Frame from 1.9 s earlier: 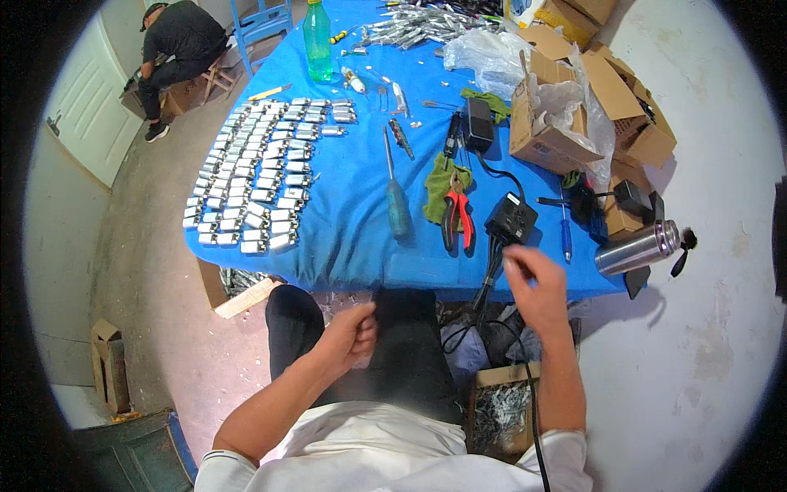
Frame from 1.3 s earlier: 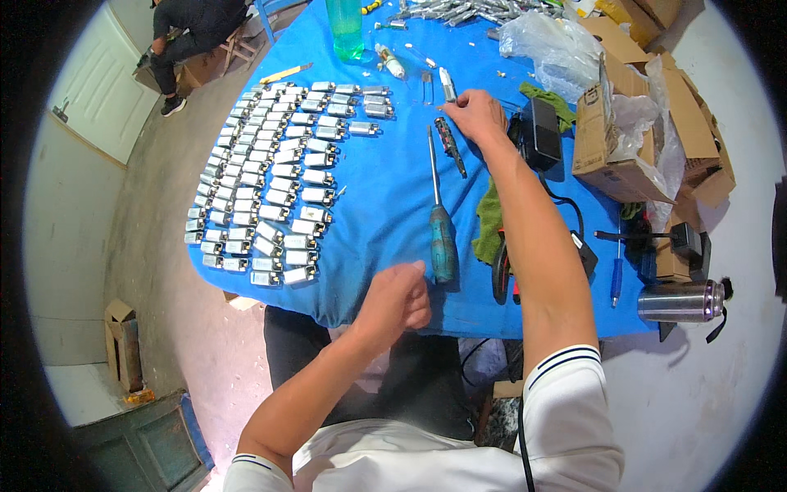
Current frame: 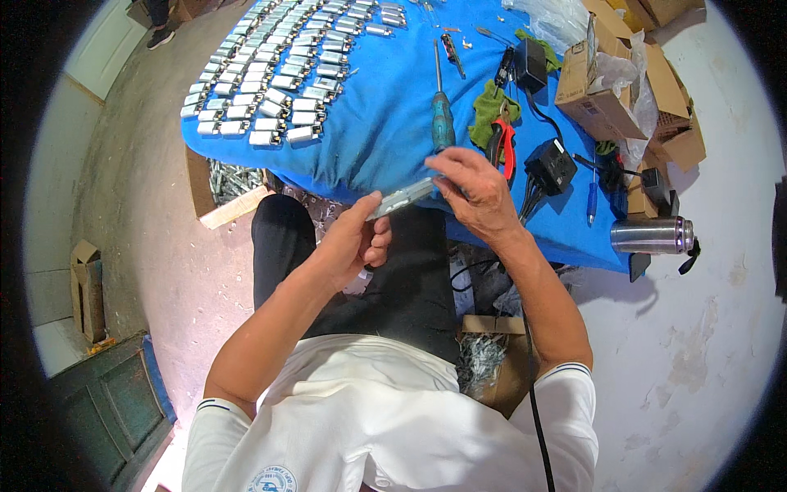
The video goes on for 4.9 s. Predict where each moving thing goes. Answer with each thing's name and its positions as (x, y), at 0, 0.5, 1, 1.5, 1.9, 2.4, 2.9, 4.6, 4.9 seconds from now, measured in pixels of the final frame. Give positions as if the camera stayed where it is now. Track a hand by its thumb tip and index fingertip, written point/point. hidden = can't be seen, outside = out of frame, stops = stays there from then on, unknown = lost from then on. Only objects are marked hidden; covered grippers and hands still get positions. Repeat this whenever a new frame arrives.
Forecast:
teal-handled screwdriver: (440, 96) (439, 98) (495, 202) (486, 263) (486, 266) (486, 262) (487, 257) (485, 247) (477, 255)
long gray motor assembly: (401, 198) (394, 190) (400, 185) (405, 184) (407, 182) (408, 182) (409, 179) (404, 170) (405, 170)
left hand: (376, 191)/(374, 228) (365, 187)/(366, 221) (370, 185)/(373, 219) (380, 187)/(382, 220) (392, 180)/(391, 216) (390, 181)/(391, 217) (390, 181)/(391, 219) (390, 175)/(390, 216) (390, 173)/(389, 215)
right hand: (444, 180)/(442, 161) (451, 129)/(460, 131) (518, 243)/(518, 215) (507, 298)/(513, 271) (514, 296)/(516, 274) (514, 297)/(515, 278) (512, 299)/(515, 272) (507, 284)/(507, 259) (495, 288)/(498, 266)

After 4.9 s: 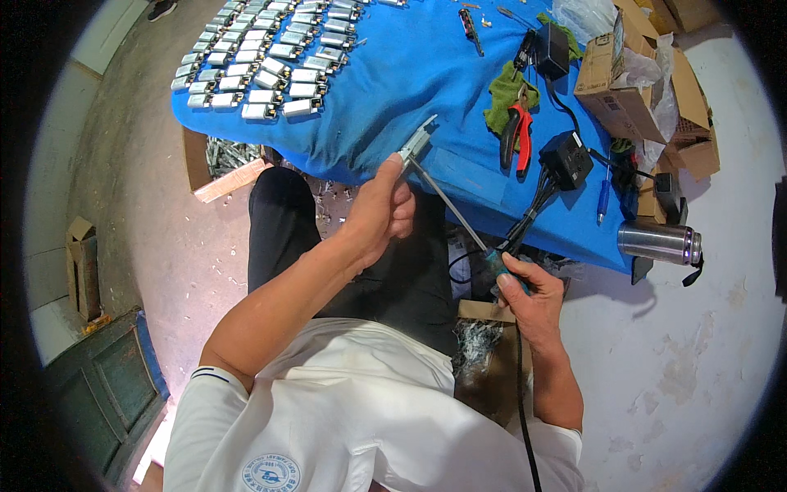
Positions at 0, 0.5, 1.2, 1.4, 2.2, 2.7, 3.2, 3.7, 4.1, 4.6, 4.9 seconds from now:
teal-handled screwdriver: (483, 248) (470, 251) (463, 248) (470, 251) (476, 245) (477, 243) (474, 244) stops
right hand: (499, 284)/(503, 261) (486, 289)/(488, 256) (470, 288)/(472, 250) (477, 287)/(479, 248) (494, 276)/(487, 246) (495, 276)/(488, 245) (495, 272)/(484, 244) (483, 274)/(483, 240) (487, 267)/(473, 245) (474, 274)/(473, 242) (484, 267)/(474, 243)

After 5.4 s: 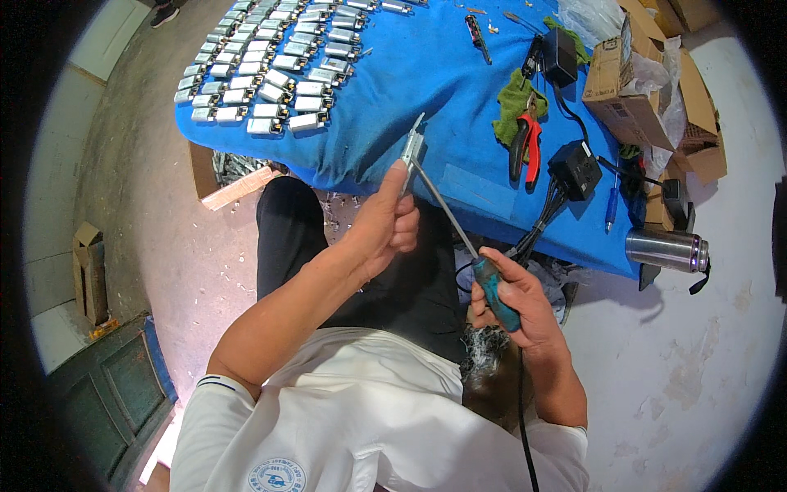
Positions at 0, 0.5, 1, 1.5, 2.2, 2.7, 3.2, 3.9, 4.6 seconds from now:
right hand: (502, 280)/(483, 252) (493, 280)/(481, 254) (499, 277)/(484, 254) (499, 269)/(485, 247) (495, 280)/(496, 246) (490, 279)/(490, 244) (489, 281)/(486, 251) (481, 292)/(473, 255) (489, 285)/(477, 255)

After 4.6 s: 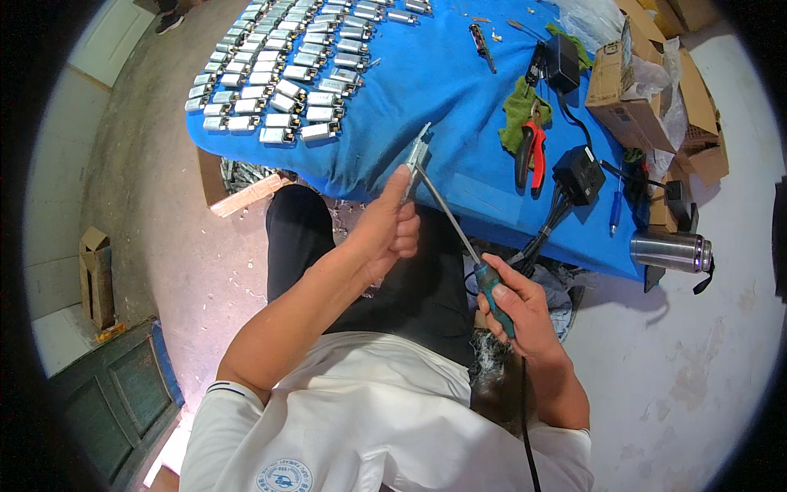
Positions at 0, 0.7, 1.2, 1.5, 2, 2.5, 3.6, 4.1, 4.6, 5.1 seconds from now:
teal-handled screwdriver: (476, 260) (476, 254) (473, 251) (472, 248) (470, 250) (465, 247) (479, 236) (488, 266) (481, 265) (482, 259)
long gray motor assembly: (414, 161) (413, 158) (411, 157) (410, 160) (410, 159) (413, 156) (406, 182) (412, 181) (414, 179) (418, 173)
left hand: (403, 167)/(389, 219) (401, 165)/(390, 217) (404, 163)/(393, 216) (398, 162)/(383, 214) (399, 163)/(385, 217) (403, 162)/(389, 215) (390, 183)/(380, 236) (396, 183)/(382, 233) (399, 180)/(386, 232) (402, 177)/(390, 228)
right hand: (497, 290)/(485, 260) (487, 284)/(485, 254) (481, 281)/(482, 247) (495, 273)/(479, 249) (482, 280)/(479, 250) (469, 282)/(474, 246) (493, 273)/(487, 240) (504, 296)/(493, 265) (501, 295)/(488, 266) (495, 290)/(489, 260)

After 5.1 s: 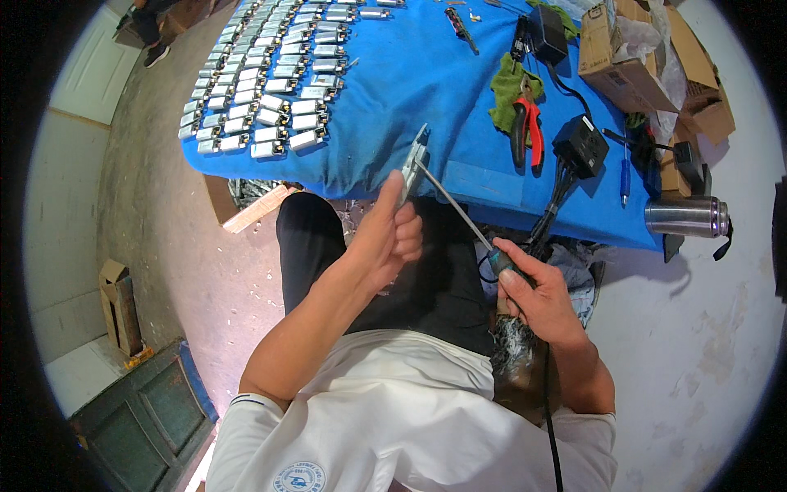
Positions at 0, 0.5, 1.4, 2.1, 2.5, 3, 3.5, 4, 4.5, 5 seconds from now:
teal-handled screwdriver: (488, 246) (485, 243) (525, 207) (483, 171) (451, 180) (622, 233) (527, 347) (498, 339) (458, 235) (456, 230)
long gray motor assembly: (412, 166) (416, 161) (418, 208) (440, 246) (425, 260) (398, 246) (406, 215) stops
left hand: (396, 172)/(390, 225) (400, 166)/(398, 218) (396, 208)/(385, 263) (416, 234)/(422, 294) (412, 229)/(429, 289) (388, 219)/(394, 276) (394, 193)/(400, 248) (399, 189)/(411, 243) (393, 195)/(416, 244) (395, 192)/(419, 245)
right hand: (504, 277)/(496, 246) (491, 277)/(495, 239) (494, 239)/(495, 229) (437, 229)/(461, 207) (423, 226)/(445, 221) (597, 250)/(592, 245) (512, 365)/(523, 354) (472, 364)/(493, 344) (414, 268)/(437, 261) (411, 265)/(422, 261)

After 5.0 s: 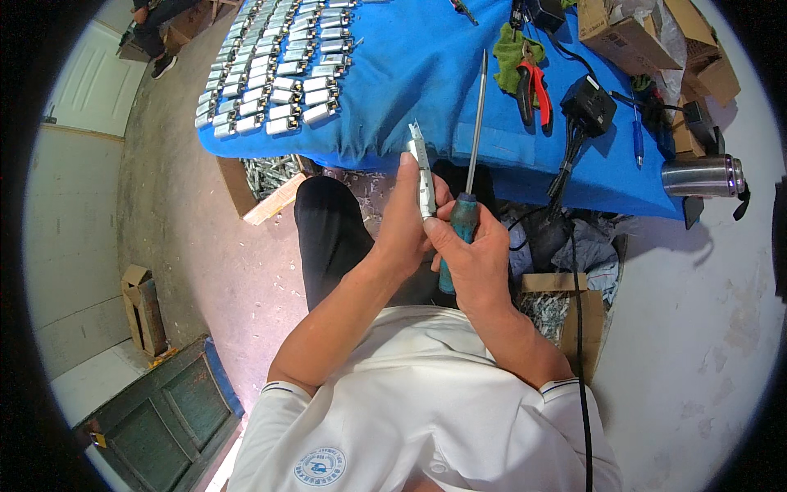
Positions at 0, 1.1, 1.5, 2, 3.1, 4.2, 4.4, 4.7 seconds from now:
teal-handled screwdriver: (470, 187) (488, 150) (485, 98) (501, 142) (526, 222) (535, 210) (534, 207) (530, 201)
long gray motor assembly: (423, 173) (426, 198) (438, 170) (427, 137) (434, 136) (435, 134) (433, 130) (428, 126)
left hand: (407, 155)/(435, 205) (382, 165)/(407, 190) (405, 162)/(419, 201) (400, 136)/(415, 172) (408, 138)/(422, 173) (413, 138)/(420, 173) (414, 138)/(420, 174) (409, 133)/(416, 173)
right hand: (427, 223)/(439, 222) (478, 207)/(479, 198) (483, 149)/(482, 144) (501, 171)/(505, 149) (545, 259)/(540, 228) (560, 250)/(547, 215) (557, 245)/(545, 210) (551, 240)/(543, 204)

